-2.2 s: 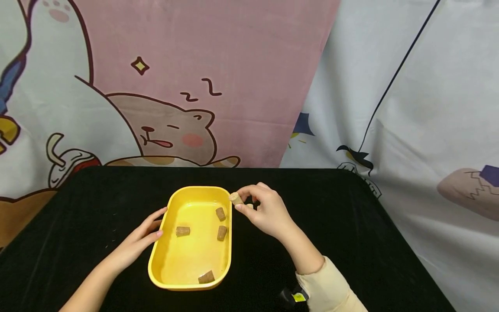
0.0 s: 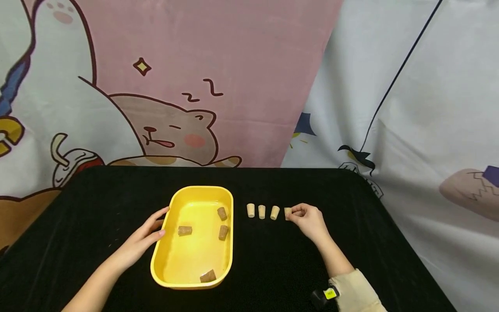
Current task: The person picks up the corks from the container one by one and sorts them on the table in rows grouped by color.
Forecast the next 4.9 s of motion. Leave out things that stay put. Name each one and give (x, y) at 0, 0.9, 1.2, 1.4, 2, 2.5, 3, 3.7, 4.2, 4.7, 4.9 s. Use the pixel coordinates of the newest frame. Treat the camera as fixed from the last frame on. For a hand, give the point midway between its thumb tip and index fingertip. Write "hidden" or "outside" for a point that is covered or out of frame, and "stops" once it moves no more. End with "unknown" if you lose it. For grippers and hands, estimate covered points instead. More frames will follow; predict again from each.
right hand: (294, 214) (294, 212) (294, 212) (295, 210) (285, 202) (252, 205) (211, 217) (189, 226) (186, 230) (188, 234) (188, 234)

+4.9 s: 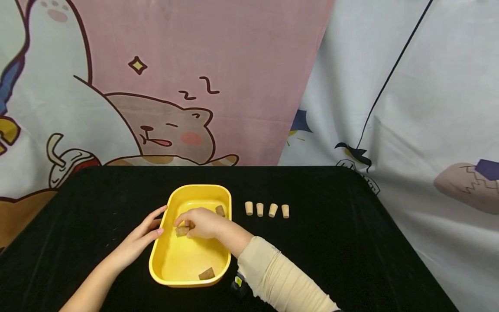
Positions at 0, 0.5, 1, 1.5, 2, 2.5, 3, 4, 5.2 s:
dark brown cork: (182, 231) (181, 232) (182, 224) (188, 219) (199, 220) (222, 215) (243, 215) (250, 225) (250, 225)
right hand: (186, 233) (185, 233) (185, 226) (191, 221) (203, 222) (226, 218) (247, 217) (254, 228) (254, 228)

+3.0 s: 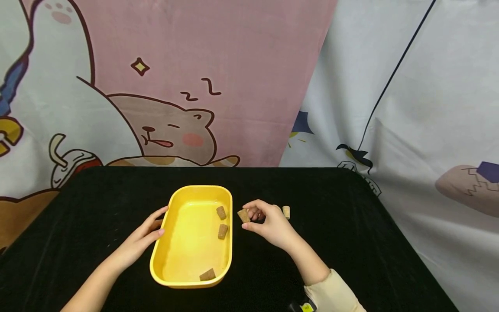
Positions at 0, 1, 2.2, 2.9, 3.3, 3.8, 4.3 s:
dark brown cork: (244, 216) (251, 226) stops
right hand: (248, 218) (255, 229) (255, 229) (251, 221) (234, 232) (215, 248) (204, 262)

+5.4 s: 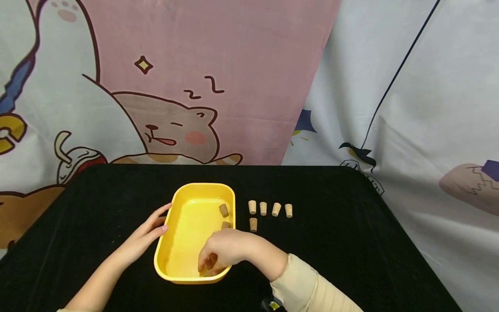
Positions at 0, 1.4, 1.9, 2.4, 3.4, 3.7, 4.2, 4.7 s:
dark brown cork: (207, 271) (201, 262) (204, 252) (222, 245) (262, 226) stops
right hand: (212, 275) (204, 264) (209, 255) (227, 250) (267, 231) (270, 230) stops

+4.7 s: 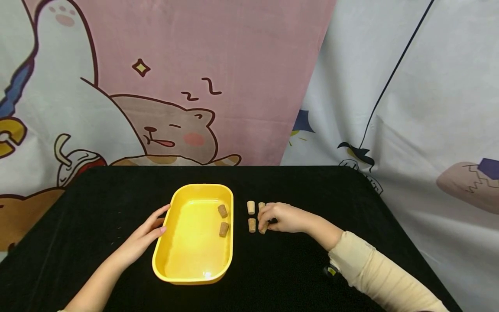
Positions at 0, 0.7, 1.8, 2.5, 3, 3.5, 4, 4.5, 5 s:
dark brown cork: (224, 230) (224, 230) (224, 230) (224, 230) (224, 230) (221, 229) (220, 230) (216, 224) (216, 215)
right hand: (269, 231) (270, 230) (248, 220) (224, 228) (222, 229) (226, 227) (227, 224) (224, 224) (224, 219)

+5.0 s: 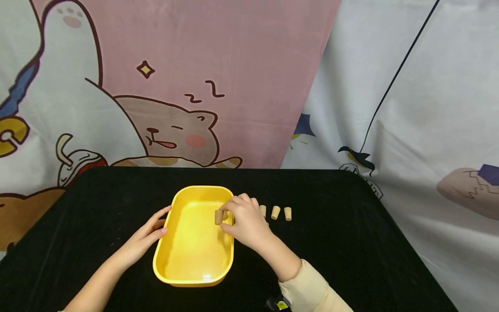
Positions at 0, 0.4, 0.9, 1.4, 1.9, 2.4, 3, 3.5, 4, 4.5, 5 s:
dark brown cork: (218, 217) (223, 218) (238, 224) (260, 225) (276, 226) stops
right hand: (225, 221) (229, 220) (246, 226) (267, 228) (282, 230) (284, 233) (283, 229) (260, 216) (236, 210) (224, 211) (222, 210)

